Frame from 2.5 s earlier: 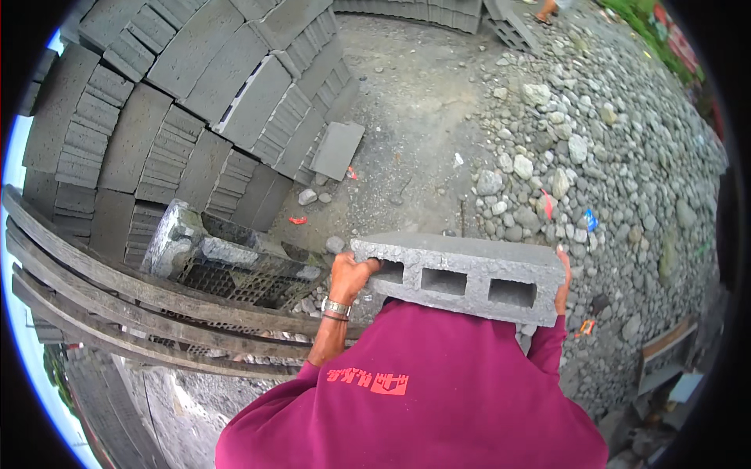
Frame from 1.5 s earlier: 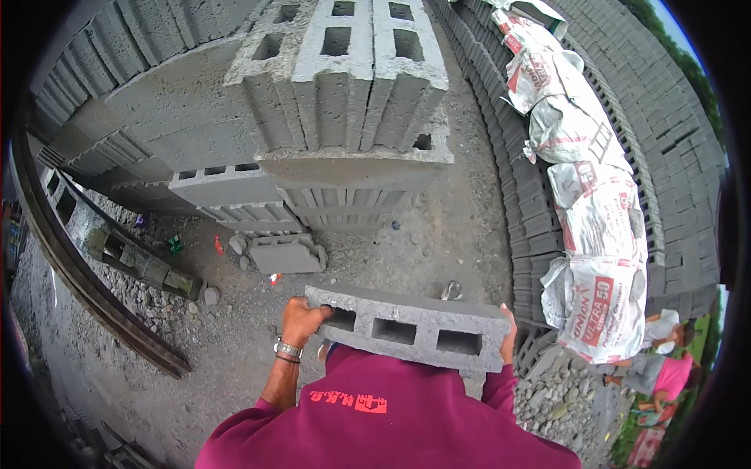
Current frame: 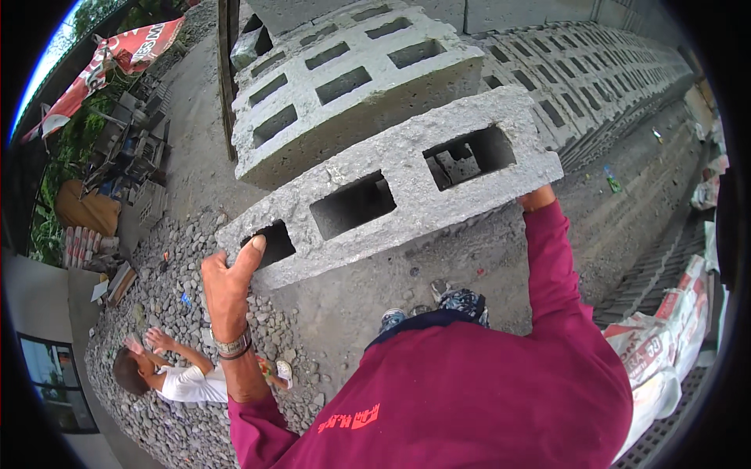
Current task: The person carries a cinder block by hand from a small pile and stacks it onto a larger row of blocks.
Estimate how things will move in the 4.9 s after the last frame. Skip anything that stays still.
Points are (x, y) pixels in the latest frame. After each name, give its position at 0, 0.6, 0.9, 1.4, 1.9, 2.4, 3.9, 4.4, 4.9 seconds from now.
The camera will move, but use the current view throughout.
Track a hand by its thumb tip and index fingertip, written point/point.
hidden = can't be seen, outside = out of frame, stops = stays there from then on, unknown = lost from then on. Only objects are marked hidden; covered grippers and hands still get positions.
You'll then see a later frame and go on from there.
gray three-hole cinder block: (370, 197) (372, 156) (382, 147) (378, 151) (389, 156) (380, 136) (380, 136) (380, 136) hidden
left hand: (258, 242)/(234, 276) (245, 199)/(239, 230) (230, 246)/(242, 226) (254, 249)/(251, 229) (277, 242)/(257, 238) (265, 256)/(263, 243) (182, 403)/(197, 403) (102, 306)/(97, 305) (180, 254)/(184, 260)
right hand: (516, 139)/(503, 123) (502, 111)/(496, 126) (543, 114)/(519, 102) (533, 141)/(516, 112) (540, 146)/(525, 121) (570, 201)/(554, 194) (308, 285)/(316, 284) (301, 236)/(308, 236) (254, 181)/(260, 183)

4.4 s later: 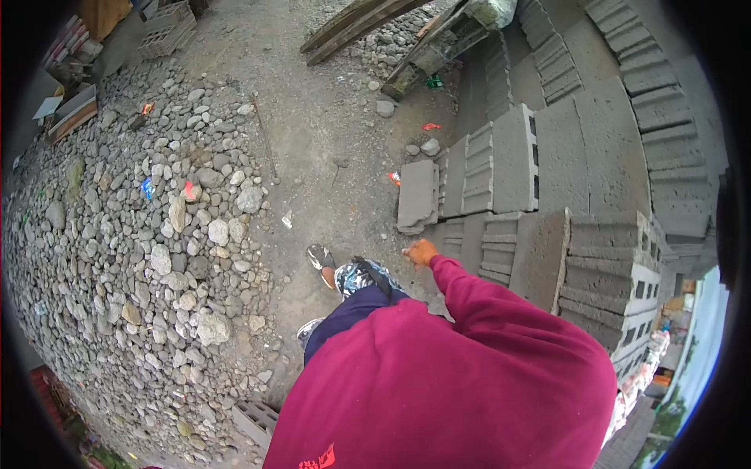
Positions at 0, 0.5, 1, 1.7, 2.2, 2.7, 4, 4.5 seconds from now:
left hand: outside (213, 165)/(212, 174) (221, 20)/(219, 27) (226, 20)/(229, 24) outside outside outside outside
right hand: (404, 250)/(408, 252) (372, 129)/(375, 137) (348, 61)/(350, 68) outside outside outside outside outside

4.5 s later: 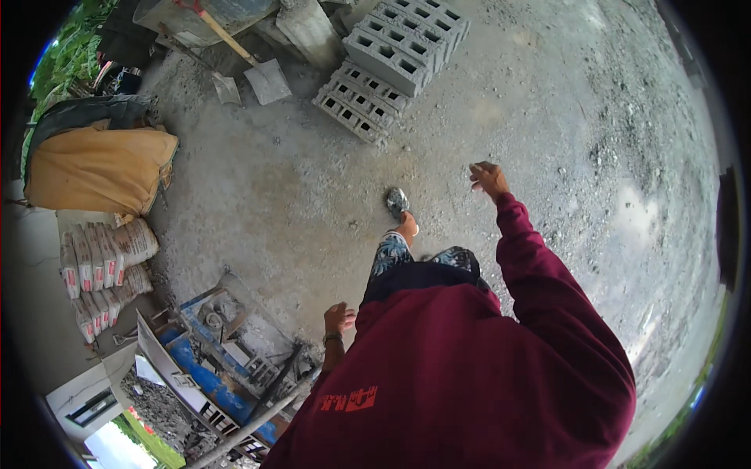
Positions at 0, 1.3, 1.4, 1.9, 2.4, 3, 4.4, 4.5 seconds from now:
gray cinder block with chipped middle hole: (383, 61) (389, 76) (389, 77) (394, 83) (410, 161) (402, 372) outside outside
left hand: (343, 304)/(345, 306) (361, 50)/(350, 48) (361, 50)/(350, 49) (354, 66)/(345, 68) (386, 213)/(389, 227) (439, 414)/(453, 410) outside outside
right hand: (472, 174)/(472, 178) (440, 111)/(431, 117) (439, 111)/(430, 117) (448, 110)/(437, 117) (429, 97)/(426, 110) (319, 308)/(331, 315) outside outside

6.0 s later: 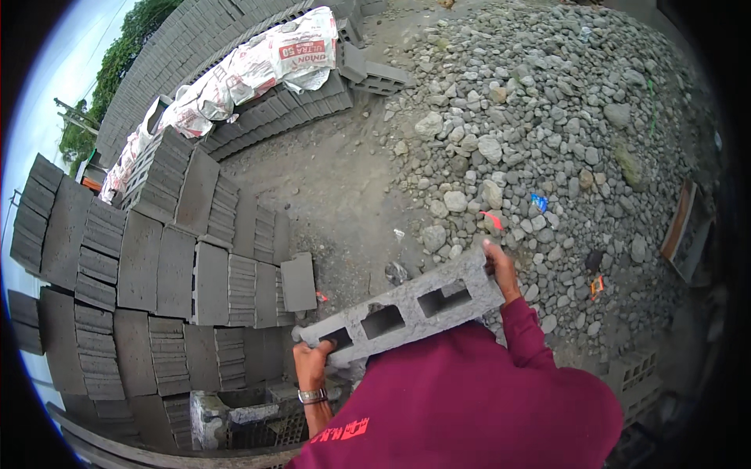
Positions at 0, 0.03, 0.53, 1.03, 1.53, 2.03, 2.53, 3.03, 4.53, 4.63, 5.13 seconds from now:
gray cinder block with chipped middle hole: (391, 317) (385, 304) (345, 165) (288, 110) (242, 112) (203, 132) (188, 147) (180, 141) (150, 177) stops
left hand: (329, 345)/(324, 350) (327, 333)/(322, 337) (293, 187)/(288, 195) (259, 137)/(257, 146) (228, 136)/(230, 141) (205, 148)/(208, 148) (201, 146)/(202, 141) (197, 124)/(199, 123) (149, 139)/(155, 136) (151, 135)/(159, 138) (167, 159)/(178, 149)
right hand: (491, 244)/(487, 259) (484, 232)/(480, 248) (418, 113)/(412, 119) (324, 67)/(322, 73) (257, 77)/(257, 81) (197, 116)/(198, 120) (169, 157)/(174, 155) (157, 168)/(164, 171) (137, 231)/(144, 236) (131, 223)/(137, 229) (134, 176)/(130, 190)

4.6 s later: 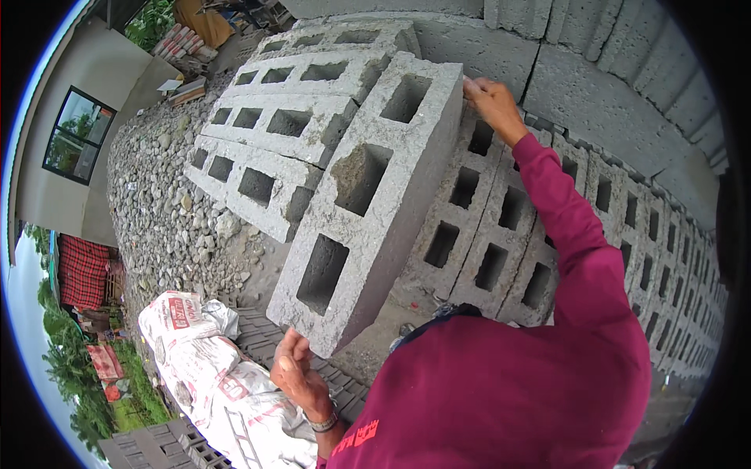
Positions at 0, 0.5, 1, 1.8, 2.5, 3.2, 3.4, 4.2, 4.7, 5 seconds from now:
gray cinder block with chipped middle hole: (366, 188) (378, 184) (385, 162) (410, 115) (259, 278) hidden hidden hidden hidden hidden
left hand: (288, 355)/(298, 334) (387, 327)/(321, 298) (376, 312)/(328, 285) (353, 299)/(308, 249) (298, 346)/(301, 342) (242, 303)/(245, 306) (230, 285)/(234, 288) (225, 125)/(229, 128) (247, 117)/(248, 119) (255, 96)/(257, 100)
right hand: (467, 80)/(467, 90) (382, 160)/(420, 121) (389, 125)/(426, 107) (415, 60)/(435, 45) (285, 328)/(287, 299) (256, 258)/(263, 251) (228, 240)/(236, 237) (309, 177)/(310, 185) (323, 76)/(325, 80) (314, 41)/(316, 44)

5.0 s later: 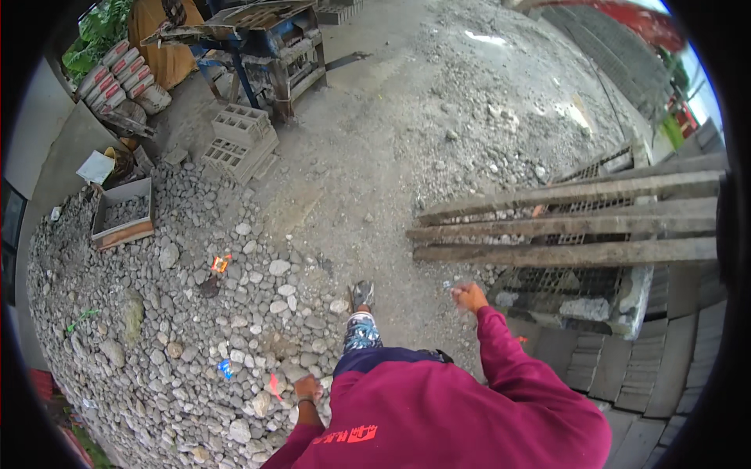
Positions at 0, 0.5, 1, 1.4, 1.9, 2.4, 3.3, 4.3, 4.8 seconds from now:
left hand: (313, 376)/(316, 378) (335, 174)/(336, 180) (347, 130)/(348, 138) (360, 98)/(363, 103) (368, 26)/(368, 31) (356, 20)/(358, 24) outside stops
right hand: (453, 293)/(451, 295) (477, 250)/(478, 258) (439, 88)/(440, 94) (431, 47)/(432, 53) (447, 48)/(450, 52) (411, 4)/(412, 7) outside/(386, 1) (357, 5)/(353, 7) (357, 5)/(353, 6)

